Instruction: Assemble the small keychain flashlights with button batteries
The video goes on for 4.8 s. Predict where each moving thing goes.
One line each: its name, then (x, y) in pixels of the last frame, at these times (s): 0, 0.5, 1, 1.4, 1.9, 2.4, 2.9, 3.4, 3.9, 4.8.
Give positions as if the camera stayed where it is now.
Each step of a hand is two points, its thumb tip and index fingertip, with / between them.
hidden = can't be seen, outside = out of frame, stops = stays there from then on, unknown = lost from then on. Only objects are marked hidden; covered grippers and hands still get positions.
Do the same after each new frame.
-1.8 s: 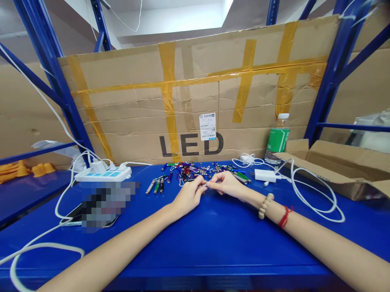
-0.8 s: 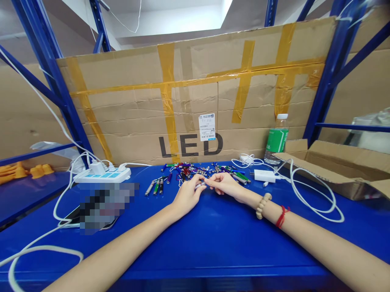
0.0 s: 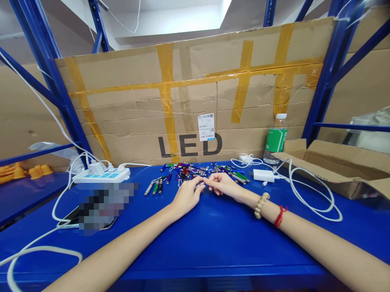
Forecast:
left hand: (203, 185)/(208, 184) (202, 182)/(206, 186) (205, 189)/(206, 193) (205, 190)/(206, 193) (205, 189)/(205, 189) (204, 187)/(210, 183) (204, 182)/(207, 186) (202, 181)/(207, 182) (204, 182)/(211, 181) (206, 188)/(213, 188)
right hand: (201, 181)/(210, 187) (203, 181)/(204, 182) (206, 190)/(210, 191) (205, 191)/(212, 191) (202, 186)/(210, 189) (202, 184)/(210, 189) (202, 181)/(208, 181) (203, 181)/(202, 179) (205, 183)/(205, 183) (207, 190)/(213, 191)

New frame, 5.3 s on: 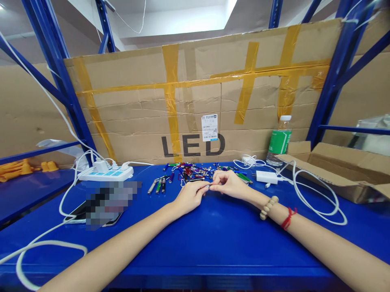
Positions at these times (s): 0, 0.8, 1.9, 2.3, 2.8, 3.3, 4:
silver keychain flashlight: (207, 187) (204, 185) (199, 182) (188, 178) (189, 178) (192, 179) (194, 179)
left hand: (208, 187)/(214, 190) (207, 185)/(211, 189) (204, 180)/(208, 182) (195, 171)/(198, 175) (197, 172)/(200, 176) (199, 174)/(202, 178) (201, 174)/(203, 178)
right hand: (209, 188)/(216, 189) (207, 183)/(212, 185) (211, 177)/(212, 179) (213, 181)/(211, 181) (210, 184)/(208, 170) (205, 180)/(204, 169) (208, 173)/(206, 169)

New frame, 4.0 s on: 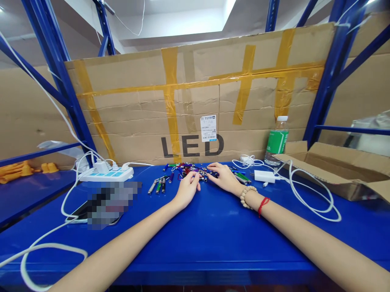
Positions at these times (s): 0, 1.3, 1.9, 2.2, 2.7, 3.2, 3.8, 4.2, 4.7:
silver keychain flashlight: (193, 178) (189, 176) (199, 183) (199, 184) (198, 183) (196, 177) (200, 179) (202, 181) (204, 184)
left hand: (200, 173)/(203, 178) (196, 171)/(199, 175) (205, 180)/(206, 183) (205, 180)/(207, 182) (202, 179)/(204, 181) (200, 177)/(203, 174) (204, 180)/(209, 177) (205, 181)/(210, 180) (205, 184)/(208, 189)
right hand: (207, 173)/(205, 169) (200, 188)/(194, 185) (202, 186)/(200, 187) (200, 188)/(197, 186) (202, 189)/(202, 188) (204, 173)/(204, 174) (205, 176)/(204, 177) (206, 182)/(206, 182) (208, 184)/(210, 185)

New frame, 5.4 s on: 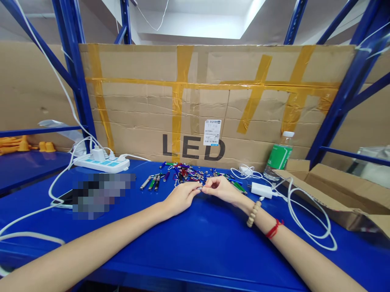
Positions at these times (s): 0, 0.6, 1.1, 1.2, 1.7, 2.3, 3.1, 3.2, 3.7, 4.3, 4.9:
silver keychain flashlight: (198, 189) (197, 184) (196, 183) (193, 182) (185, 179) (181, 177) hidden hidden hidden hidden hidden
dark red flashlight body: hidden hidden hidden hidden hidden hidden (209, 184) (209, 184) (208, 185) (204, 186) (201, 187)
flashlight end cap with metal clip: hidden hidden hidden hidden hidden hidden (178, 183) (178, 182) (177, 178) (187, 178) (183, 175)
left hand: (200, 189)/(204, 193) (197, 185)/(202, 185) (198, 183)/(201, 186) (197, 181)/(198, 186) (191, 179)/(190, 179) (185, 177)/(184, 175) (175, 174)/(171, 169) (178, 180)/(174, 173) (179, 186)/(176, 178) (199, 184)/(191, 180) (196, 179)/(186, 177)
right hand: (200, 190)/(207, 193) (200, 183)/(201, 187) (201, 177)/(202, 185) (201, 176)/(200, 183) (209, 182)/(209, 174) (207, 186)/(206, 179) (206, 186)/(203, 180) (206, 186)/(203, 180) (206, 187)/(203, 180) (197, 187)/(193, 186) (197, 181)/(192, 187)

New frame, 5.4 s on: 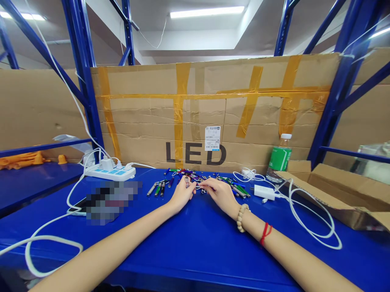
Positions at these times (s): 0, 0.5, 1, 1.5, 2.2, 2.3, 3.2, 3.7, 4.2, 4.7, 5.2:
left hand: (197, 180)/(192, 183) (195, 181)/(191, 183) (198, 184)/(195, 186) (200, 184)/(196, 187) (197, 183)/(193, 186) (196, 183)/(193, 186) (198, 188)/(196, 187) (201, 185)/(197, 188) (197, 182)/(193, 184) (199, 187)/(198, 186) (198, 182)/(195, 183)
right hand: (203, 186)/(198, 186) (201, 188)/(196, 183) (200, 193)/(200, 193) (204, 186)/(200, 188) (199, 191)/(193, 185) (199, 194)/(193, 192) (201, 197)/(203, 201) (201, 190)/(201, 195) (199, 193)/(194, 184) (200, 196)/(202, 200) (202, 187)/(199, 189)

